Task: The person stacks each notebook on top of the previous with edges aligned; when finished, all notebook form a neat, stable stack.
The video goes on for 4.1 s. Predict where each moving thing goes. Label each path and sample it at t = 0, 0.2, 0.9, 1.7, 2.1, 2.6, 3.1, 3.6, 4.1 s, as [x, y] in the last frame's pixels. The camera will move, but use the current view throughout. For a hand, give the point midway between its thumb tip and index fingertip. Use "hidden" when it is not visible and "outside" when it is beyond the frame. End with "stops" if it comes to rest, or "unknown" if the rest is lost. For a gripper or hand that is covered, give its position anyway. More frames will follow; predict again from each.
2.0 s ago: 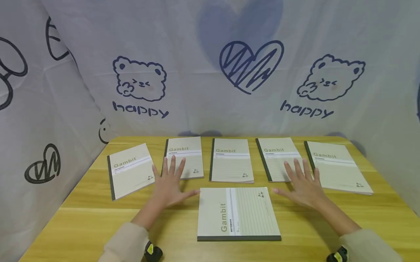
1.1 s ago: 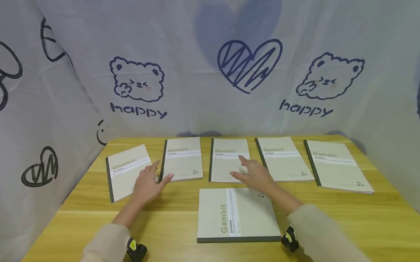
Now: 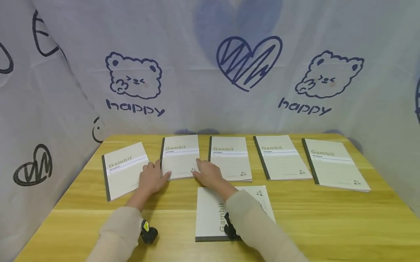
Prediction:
cream Gambit notebook with dark spine: [180, 156] [180, 156] [181, 156] [181, 159] [179, 158] [179, 157] [187, 157] [199, 157] [216, 154]
left hand: [165, 164] [167, 164] [168, 166] [168, 168] [163, 167] [163, 165] [169, 166] [182, 166] [198, 163]
right hand: [195, 163] [194, 164] [192, 168] [195, 168] [194, 167] [196, 165] [203, 165] [216, 166] [231, 164]

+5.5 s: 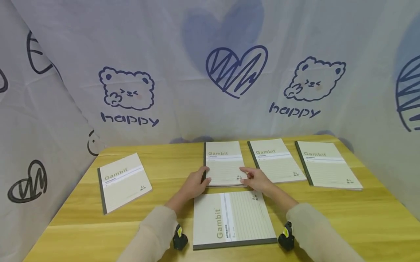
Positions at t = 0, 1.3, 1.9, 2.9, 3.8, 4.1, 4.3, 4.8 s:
cream Gambit notebook with dark spine: [123, 181] [123, 181] [123, 181] [123, 181] [123, 181] [123, 180] [124, 180] [134, 181]
left hand: [209, 171] [209, 174] [191, 169] [141, 199] [137, 202] [137, 202] [138, 203] [145, 205]
right hand: [238, 172] [236, 174] [234, 167] [177, 199] [162, 198] [163, 200] [161, 202] unknown

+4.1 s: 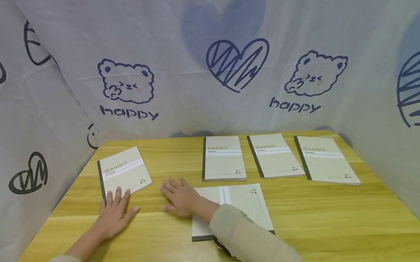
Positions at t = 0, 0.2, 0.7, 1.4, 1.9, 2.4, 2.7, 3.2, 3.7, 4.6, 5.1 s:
cream Gambit notebook with dark spine: [123, 174] [124, 174] [134, 174] [148, 174] [155, 171] [161, 168] [166, 165] [168, 162] stops

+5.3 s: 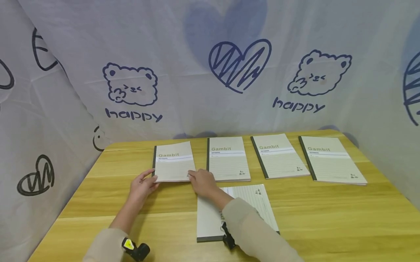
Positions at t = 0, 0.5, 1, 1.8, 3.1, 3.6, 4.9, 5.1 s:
cream Gambit notebook with dark spine: [174, 162] [175, 160] [186, 157] [215, 154] [228, 157] stops
left hand: [157, 171] [159, 166] [170, 166] [198, 165] [212, 167] [212, 169] [211, 170] [208, 170]
right hand: [188, 171] [194, 166] [206, 165] [233, 164] [242, 168] [241, 170] [241, 169] [244, 168]

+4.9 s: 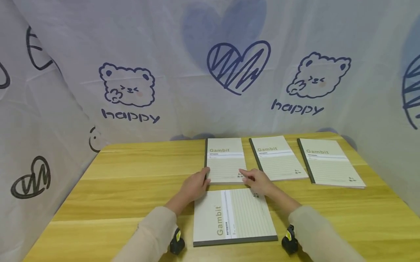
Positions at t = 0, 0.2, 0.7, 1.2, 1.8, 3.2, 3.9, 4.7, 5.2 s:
cream Gambit notebook with dark spine: [234, 216] [234, 216] [234, 216] [233, 215] [225, 215] [177, 204] [167, 195] stops
left hand: [209, 172] [206, 172] [205, 198] [205, 216] [193, 213] [175, 174] [179, 167] [165, 175] [150, 195]
right hand: [239, 172] [242, 170] [246, 191] [251, 198] [244, 199] [207, 212] [189, 221] [188, 200] [184, 200]

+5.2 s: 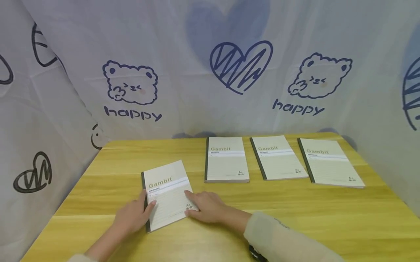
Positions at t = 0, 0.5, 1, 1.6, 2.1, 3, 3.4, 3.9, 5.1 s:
cream Gambit notebook with dark spine: [169, 194] [169, 194] [170, 192] [173, 186] [175, 179] [202, 164] [219, 158] [228, 155] [228, 157]
left hand: [151, 192] [157, 198] [151, 197] [154, 195] [157, 189] [182, 174] [197, 166] [209, 161] [208, 162]
right hand: [185, 197] [184, 200] [184, 200] [187, 198] [197, 188] [223, 175] [237, 170] [244, 166] [241, 168]

